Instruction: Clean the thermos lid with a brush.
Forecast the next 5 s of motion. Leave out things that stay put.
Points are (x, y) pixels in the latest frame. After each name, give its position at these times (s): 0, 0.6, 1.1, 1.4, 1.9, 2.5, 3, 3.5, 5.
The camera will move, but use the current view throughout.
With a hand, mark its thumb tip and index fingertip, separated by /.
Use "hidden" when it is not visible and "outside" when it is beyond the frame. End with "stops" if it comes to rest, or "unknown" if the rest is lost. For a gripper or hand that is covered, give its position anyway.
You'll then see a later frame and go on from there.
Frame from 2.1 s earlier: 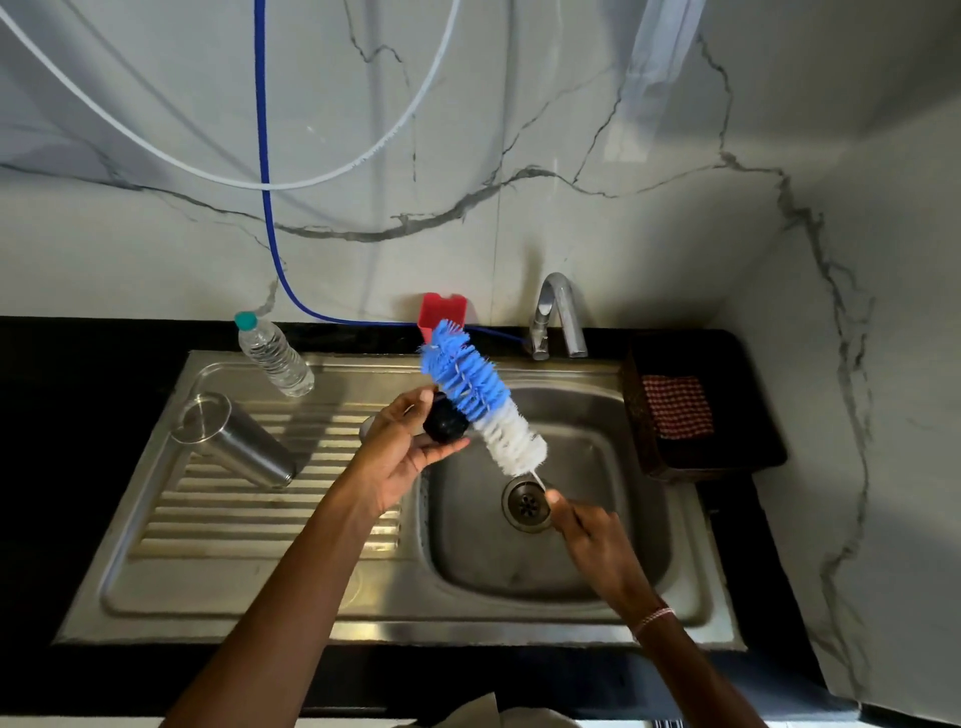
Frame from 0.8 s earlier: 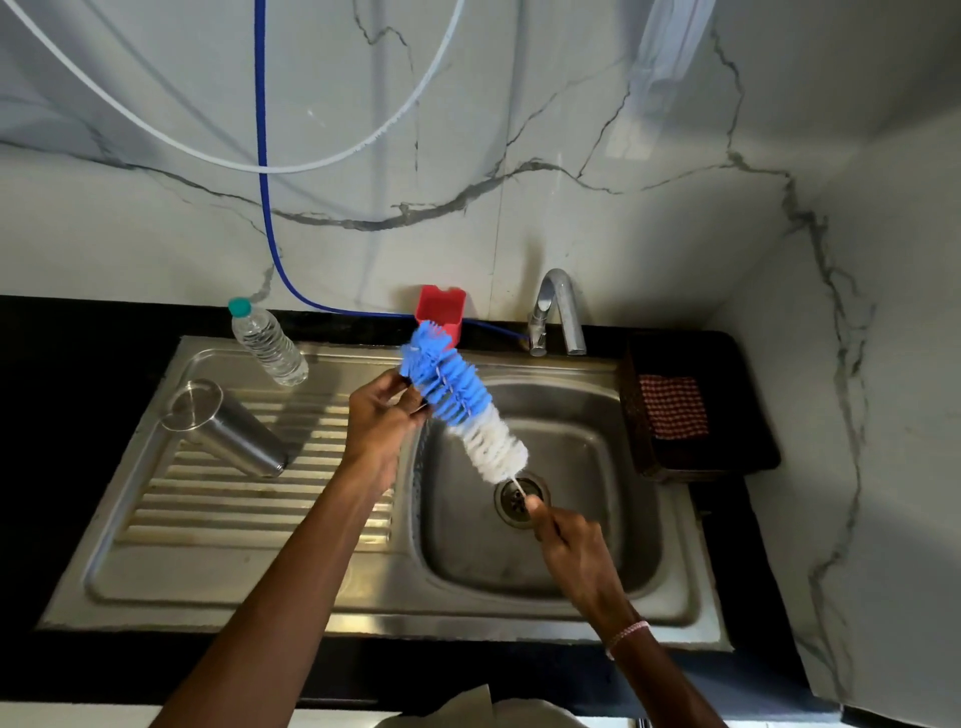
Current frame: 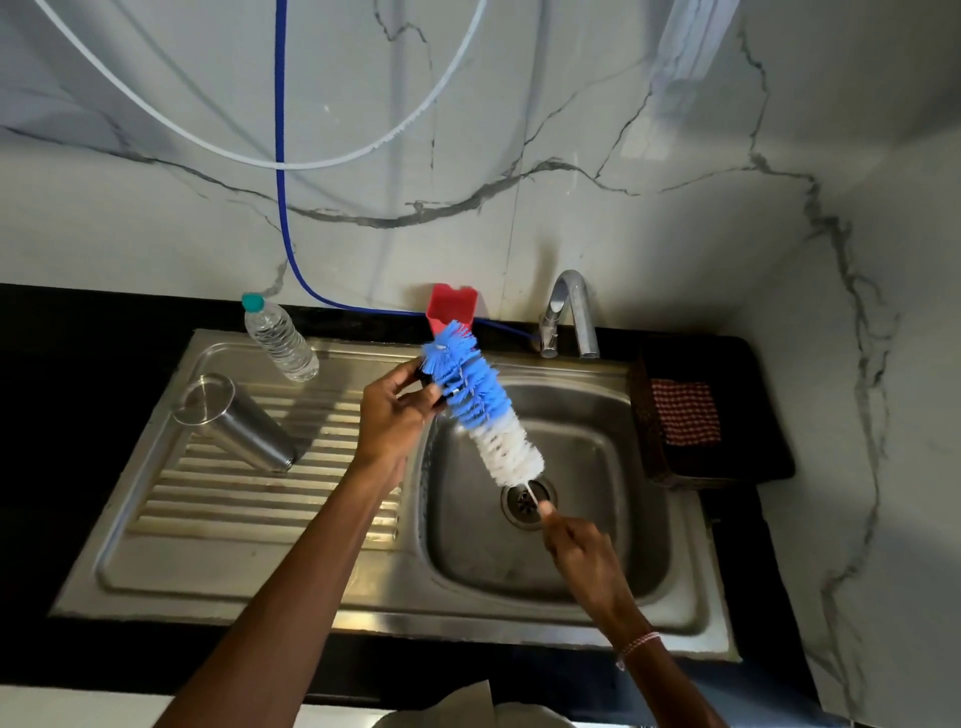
blue and white bottle brush: (510, 453) (518, 460) (529, 444) (530, 419) (518, 431) (519, 420) (528, 386) (526, 387) (495, 429)
black thermos stopper lid: (429, 381) (441, 385) (460, 385) (484, 398) (459, 374) (474, 373) (485, 388) (483, 399) (386, 468)
left hand: (439, 391)/(439, 366) (442, 398)/(445, 364) (444, 397)/(450, 359) (465, 405)/(474, 370) (450, 390)/(452, 362) (475, 392)/(458, 355) (486, 407)/(474, 373) (475, 416)/(474, 382) (404, 485)/(383, 447)
right hand: (542, 505)/(566, 557) (549, 513)/(571, 568) (560, 489)/(582, 554) (555, 469)/(578, 530) (548, 488)/(571, 543) (544, 472)/(566, 525) (552, 432)/(567, 478) (553, 437)/(554, 491) (510, 475)/(506, 511)

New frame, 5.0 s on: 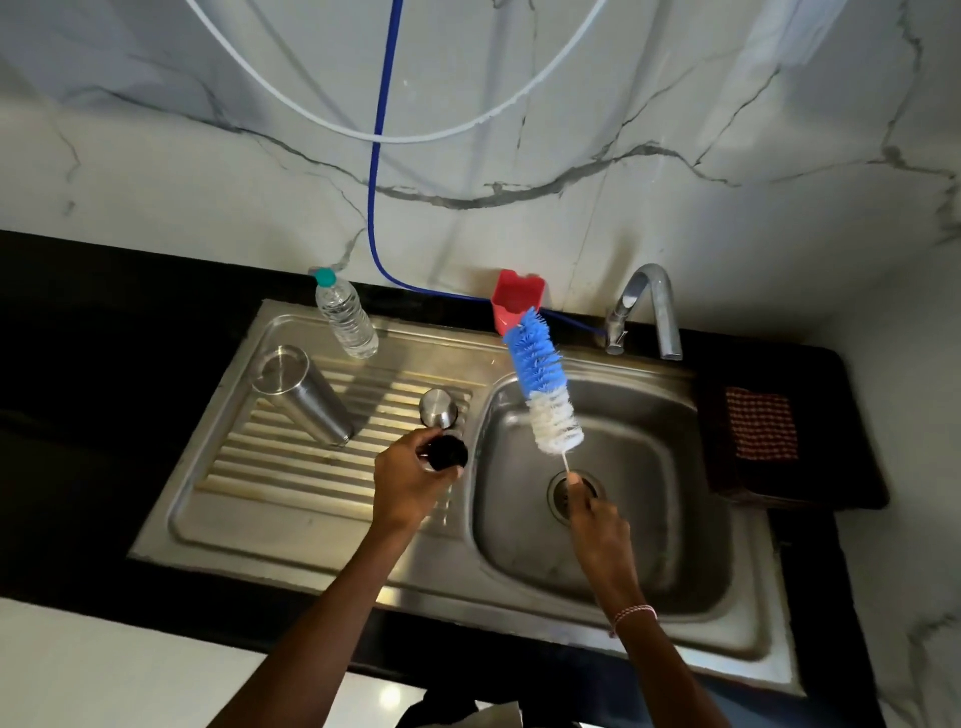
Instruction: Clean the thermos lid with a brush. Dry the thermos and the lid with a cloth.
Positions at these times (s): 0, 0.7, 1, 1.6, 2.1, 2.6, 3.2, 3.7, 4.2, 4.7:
blue and white bottle brush: (556, 425) (562, 432) (564, 422) (588, 268) (542, 267) stops
black thermos stopper lid: (446, 453) (420, 449) stops
red checkered cloth: (761, 425) (761, 425) (761, 425) (761, 425) (761, 425) (761, 425) (761, 425) (761, 425) (760, 415) (797, 407)
left hand: (463, 472)/(443, 432) (435, 468)/(422, 433) (448, 460)/(419, 415) (508, 364)/(485, 298) (510, 363)/(505, 299) (514, 359)/(505, 298) (548, 371)/(531, 316) (719, 453)/(703, 399) (754, 490)/(737, 394) (767, 480)/(745, 393)
right hand: (574, 474)/(564, 510) (582, 481)/(572, 526) (591, 472)/(590, 490) (647, 267)/(649, 260) (573, 223)/(575, 218) (572, 245)/(581, 226) (663, 300)/(662, 293) (791, 458)/(794, 454) (755, 435)/(756, 423) (850, 394)/(836, 398)

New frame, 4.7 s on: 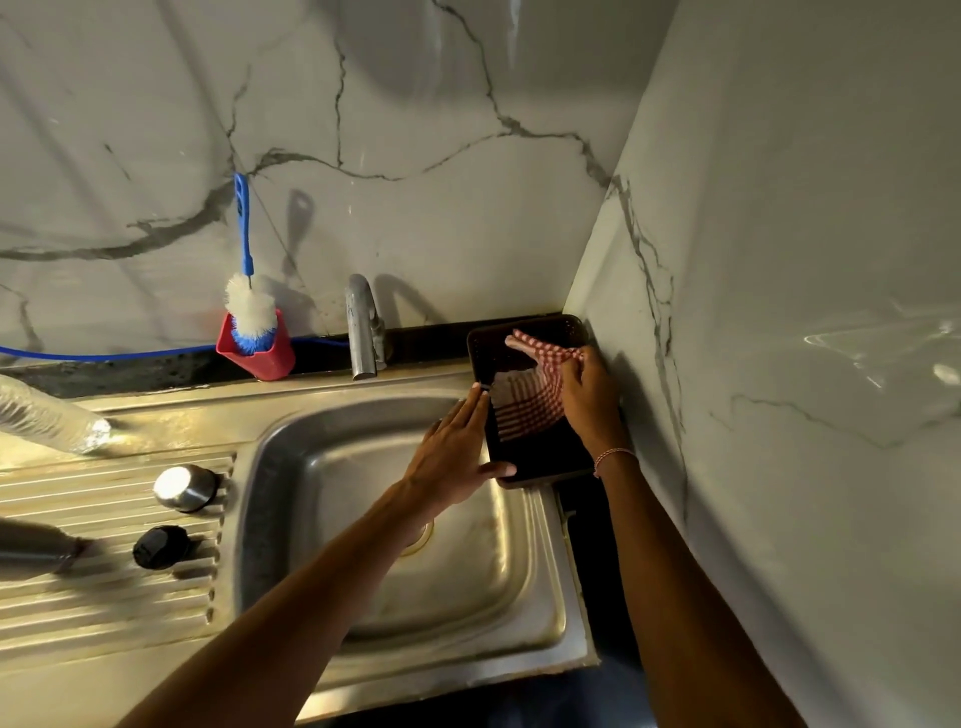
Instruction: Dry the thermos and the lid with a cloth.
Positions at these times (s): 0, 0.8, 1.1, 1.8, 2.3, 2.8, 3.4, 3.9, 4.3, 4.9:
black thermos stopper lid: (162, 546) (162, 546) (162, 546) (153, 539) (225, 522) (225, 513) (208, 525) (252, 491) (229, 510) (252, 540)
red checkered cloth: (535, 384) (398, 511) (280, 567) (283, 572) (267, 523) (268, 509) (245, 508) (296, 493) (267, 504) (284, 518)
left hand: (516, 468)/(484, 384) (399, 473)/(403, 427) (273, 504)/(272, 472) (172, 555)/(161, 514) (216, 524)/(212, 493) (240, 525)/(250, 492) (236, 516)/(239, 528) (235, 501)/(238, 475) (227, 505)/(235, 483) (247, 542)/(240, 489)
right hand: (571, 361)/(567, 366) (386, 517)/(376, 485) (315, 533)/(265, 539) (327, 549)/(287, 552) (276, 514)/(264, 505) (260, 469)/(261, 465) (247, 508)/(259, 472) (302, 473)/(292, 463) (263, 494)/(266, 460) (293, 489)/(274, 492)

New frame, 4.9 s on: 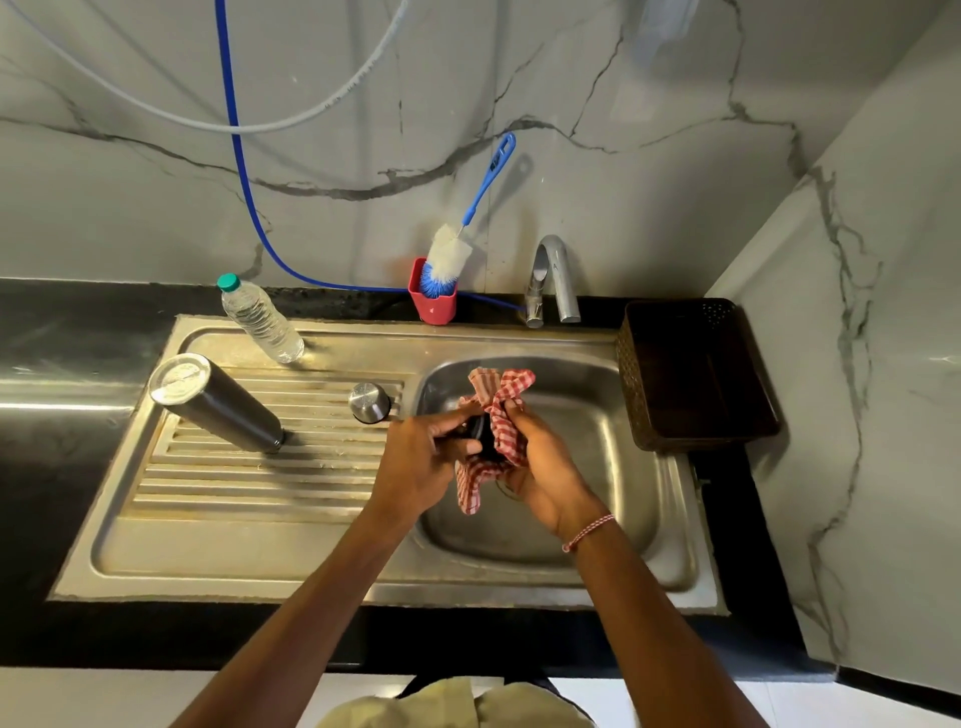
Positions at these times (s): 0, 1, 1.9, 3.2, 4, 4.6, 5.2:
black thermos stopper lid: (483, 437) (493, 411) (502, 427) (451, 413) (452, 436) (424, 429) (413, 422)
red checkered cloth: (497, 428) (520, 431) (504, 428) (476, 415) (477, 449) (450, 421) (445, 432)
left hand: (483, 437)/(478, 395) (471, 426)/(479, 399) (493, 428)/(494, 390) (460, 436)/(471, 417) (454, 460)/(456, 395) (432, 419)/(448, 415) (419, 454)/(394, 405)
right hand: (510, 404)/(485, 407) (526, 405)/(504, 409) (508, 385)/(482, 398) (482, 410)/(479, 389) (472, 400)/(452, 410) (457, 414)/(456, 391) (447, 408)/(429, 407)

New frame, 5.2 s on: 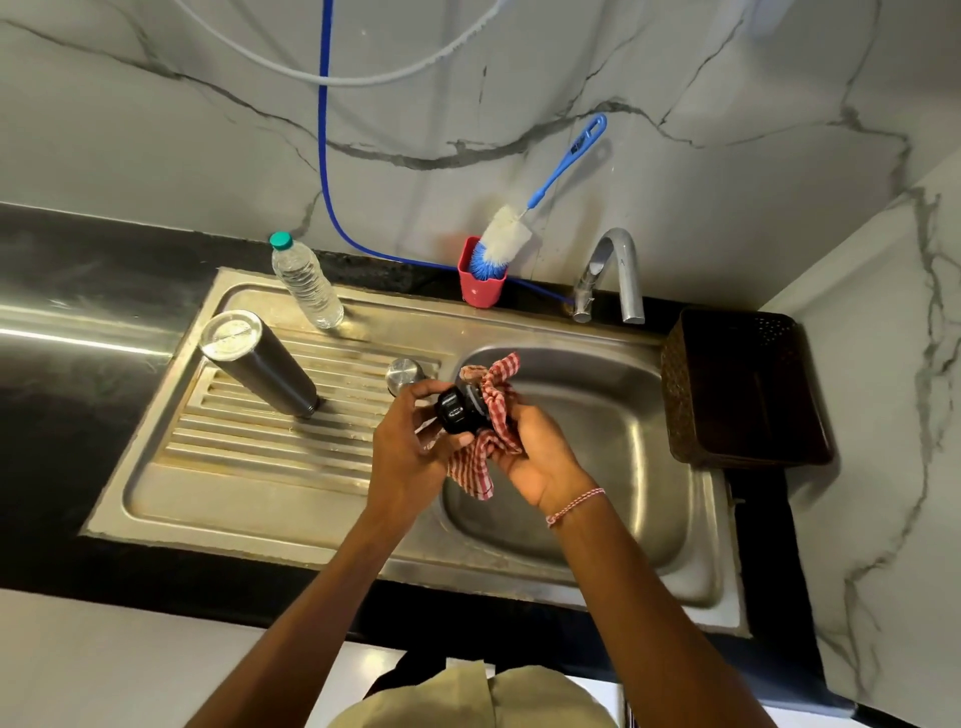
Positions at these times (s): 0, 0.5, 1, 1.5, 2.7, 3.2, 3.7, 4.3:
black thermos stopper lid: (461, 408) (366, 426) (385, 423) stops
steel thermos cup cap: (404, 375) (404, 375) (404, 375) (407, 377) (548, 397) (530, 404) (542, 424) (541, 404)
red checkered cloth: (490, 422) (476, 432) (465, 422) (495, 426) (566, 393) (545, 394) (543, 435) (568, 397)
left hand: (463, 441)/(445, 389) (379, 439)/(352, 410) (395, 442)/(381, 396) (417, 405)/(401, 343) (544, 413)/(563, 426) (524, 409)/(553, 415) (534, 426)/(556, 431) (532, 397)/(549, 406)
right hand: (495, 398)/(476, 395) (496, 409)/(478, 397) (486, 401)/(472, 397) (517, 406)/(501, 402) (571, 369)/(548, 368) (553, 380)/(542, 373) (548, 384)/(521, 392) (571, 396)/(561, 378)

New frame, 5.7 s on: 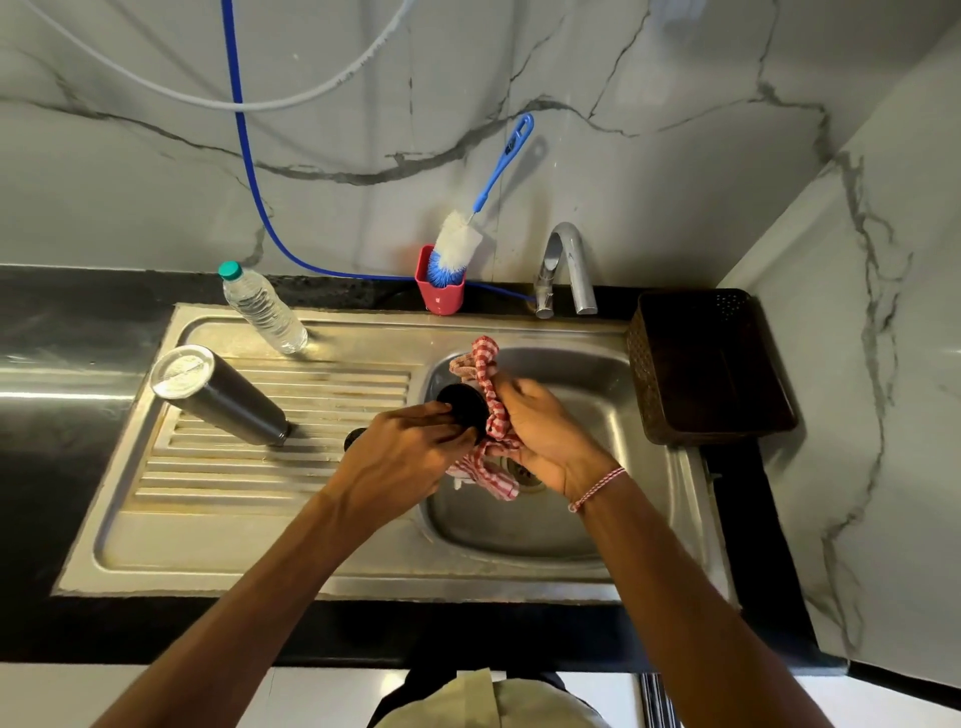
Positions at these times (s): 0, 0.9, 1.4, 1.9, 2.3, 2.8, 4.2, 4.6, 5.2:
steel thermos cup cap: (464, 408) (358, 376) (374, 391) stops
red checkered cloth: (488, 416) (461, 417) (468, 425) (469, 419) (462, 429) (483, 421) (572, 373) (592, 355) (619, 353)
steel thermos bottle: (219, 396) (219, 396) (219, 396) (219, 396) (219, 396) (215, 393) (477, 447) (498, 440) (503, 416)
left hand: (444, 443)/(470, 435) (335, 391)/(352, 376) (350, 386)/(373, 380) (346, 387)/(355, 393) (334, 392)/(325, 366) (222, 418)/(202, 380) (489, 480)/(475, 450) (513, 492)/(496, 421) (460, 426)/(466, 421)
right hand: (489, 370)/(468, 383) (469, 390)/(467, 382) (479, 400)/(478, 397) (486, 394)/(482, 387) (485, 390)/(478, 381) (501, 373)/(490, 363) (593, 384)/(557, 360) (614, 365)/(578, 343) (629, 352)/(598, 341)

